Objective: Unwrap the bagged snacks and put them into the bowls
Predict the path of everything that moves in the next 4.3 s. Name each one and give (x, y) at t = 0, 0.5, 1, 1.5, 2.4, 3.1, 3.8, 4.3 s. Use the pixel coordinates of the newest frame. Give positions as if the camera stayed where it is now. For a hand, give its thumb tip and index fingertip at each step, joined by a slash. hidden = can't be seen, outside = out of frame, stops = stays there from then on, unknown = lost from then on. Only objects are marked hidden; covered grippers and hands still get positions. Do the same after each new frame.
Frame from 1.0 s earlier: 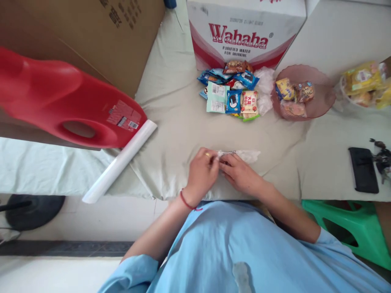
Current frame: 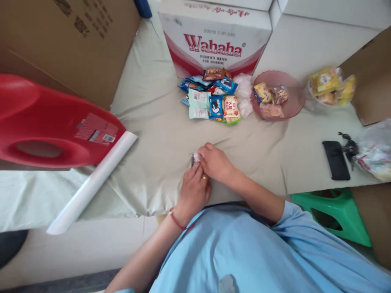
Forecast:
brown snack packet in plastic wrap: (197, 160) (200, 157) (212, 166) (266, 103) (273, 105) stops
clear plastic wrap sheet: (245, 107) (245, 107) (245, 107) (245, 107) (245, 107) (245, 107) (249, 157) (214, 170)
left hand: (208, 180)/(212, 170) (187, 180)/(192, 177) (213, 165)/(210, 160) (195, 181)/(198, 175) (196, 180)/(200, 174) (196, 178)/(200, 175) (210, 164)/(216, 163) (210, 163)/(208, 164)
right hand: (199, 155)/(198, 158) (202, 162)/(196, 155) (216, 165)/(210, 162) (265, 93)/(265, 99) (256, 116)/(254, 115) (258, 131)/(257, 133) (259, 163)/(255, 162) (234, 181)/(230, 182)

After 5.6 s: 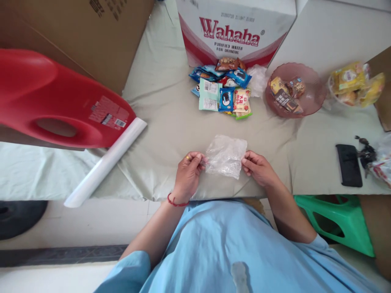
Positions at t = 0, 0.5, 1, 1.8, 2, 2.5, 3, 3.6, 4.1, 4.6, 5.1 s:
left hand: (202, 154)/(200, 158) (215, 158)/(217, 163) (189, 149)/(193, 156) (187, 153)/(203, 159) (187, 147)/(199, 160) (168, 140)/(174, 154) (202, 155)/(203, 167) (205, 157)/(208, 161) (184, 160)/(179, 161) (208, 154)/(209, 142) (209, 160)/(207, 142)
right hand: (241, 159)/(244, 163) (242, 149)/(242, 155) (254, 154)/(254, 154) (213, 171)/(212, 172) (244, 148)/(243, 147) (252, 141)/(255, 144) (253, 146)/(254, 146) (259, 143)/(257, 140) (251, 161)/(254, 148) (254, 161)/(257, 149) (224, 158)/(218, 144)

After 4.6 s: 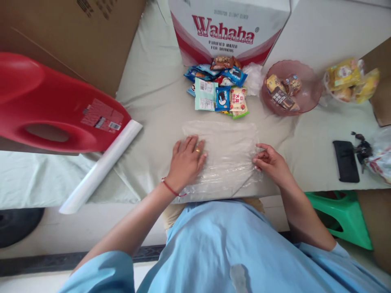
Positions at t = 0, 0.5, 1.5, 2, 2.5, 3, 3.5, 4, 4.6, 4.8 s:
blue snack packet: (222, 98) (222, 98) (222, 98) (222, 98) (222, 95) (217, 146) (215, 158) (215, 162) (216, 159) (232, 159)
cream and red snack packet: (238, 99) (238, 99) (249, 100) (222, 99) (219, 103) (217, 152) (213, 167) hidden hidden hidden
right hand: (252, 160)/(255, 148) (222, 158)/(215, 144) (249, 100)/(253, 101) (224, 100)/(230, 98) (221, 104)/(223, 102) (225, 156)/(222, 151) (220, 163)/(214, 149) (221, 165)/(216, 155) (223, 162)/(217, 151) (237, 164)/(230, 153)

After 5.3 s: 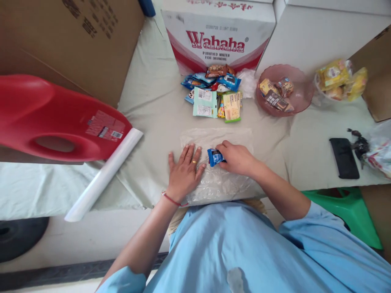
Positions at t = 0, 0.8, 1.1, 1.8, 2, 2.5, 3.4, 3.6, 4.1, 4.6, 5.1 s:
clear plastic wrap sheet: (217, 168) (214, 165) (212, 155) (209, 150) (210, 148) (217, 148) (208, 145) (208, 145) (208, 144) (206, 149) (210, 152)
left hand: (204, 164)/(202, 147) (184, 184)/(194, 169) (193, 175)/(195, 164) (199, 170)/(196, 148) (198, 154)/(193, 163) (192, 147)/(189, 159) (211, 166)/(221, 151) (214, 163)/(221, 152) (216, 162)/(222, 153) (215, 164)/(220, 156) (176, 143)/(177, 138)
right hand: (221, 162)/(217, 152) (244, 185)/(240, 186) (239, 152)/(241, 154) (235, 142)/(237, 146) (234, 143)/(236, 146) (247, 134)/(247, 137) (215, 151)/(209, 148) (222, 141)/(214, 140) (218, 135)/(217, 135) (226, 160)/(212, 154) (224, 163)/(211, 159)

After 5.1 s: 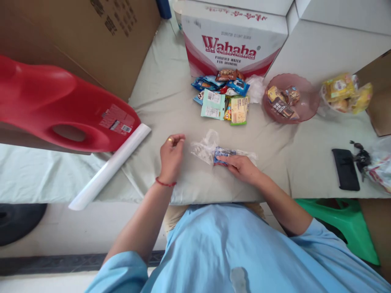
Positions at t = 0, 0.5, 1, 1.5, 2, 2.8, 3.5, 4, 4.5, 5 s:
clear plastic wrap sheet: (216, 152) (215, 151) (215, 150) (216, 152) (222, 154) (235, 156) (215, 148) (225, 163) (305, 97) (299, 105)
blue snack packet: (224, 156) (224, 156) (225, 157) (225, 154) (224, 154) (227, 153) (216, 150) (221, 161) (300, 93) (293, 103)
cream and red snack packet: hidden hidden hidden hidden hidden hidden hidden (226, 166) (306, 102) (302, 106)
left hand: (183, 141)/(184, 136) (191, 137)/(189, 137) (206, 145)/(206, 141) (198, 148)/(196, 136) (206, 148)/(191, 134) (229, 166)/(233, 160) (225, 180)/(230, 174) (212, 175)/(206, 160) (210, 175)/(208, 173) (180, 172)/(179, 172)
right hand: (227, 164)/(215, 159) (228, 165)/(215, 158) (230, 165)/(215, 159) (227, 166)/(212, 159) (226, 166)/(213, 161) (247, 154)/(242, 147) (215, 147)/(215, 148) (230, 157)/(223, 155) (310, 98)/(299, 94) unknown

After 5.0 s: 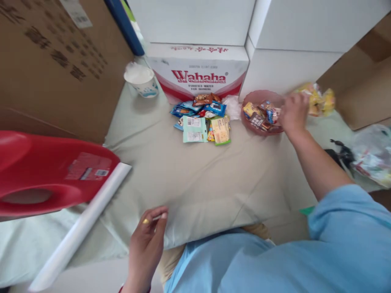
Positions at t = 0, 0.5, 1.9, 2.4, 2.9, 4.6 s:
white paper bowl: (142, 81) (141, 82) (229, 187) (231, 191) (226, 190) (220, 186)
crumpled plastic wrap piece: hidden hidden (214, 165) (232, 156) (235, 108) (235, 108)
left hand: (167, 212)/(167, 210) (145, 100)/(141, 89) (221, 210)/(231, 203) (220, 214)/(232, 206) (215, 214)/(225, 205) (218, 211)/(225, 209)

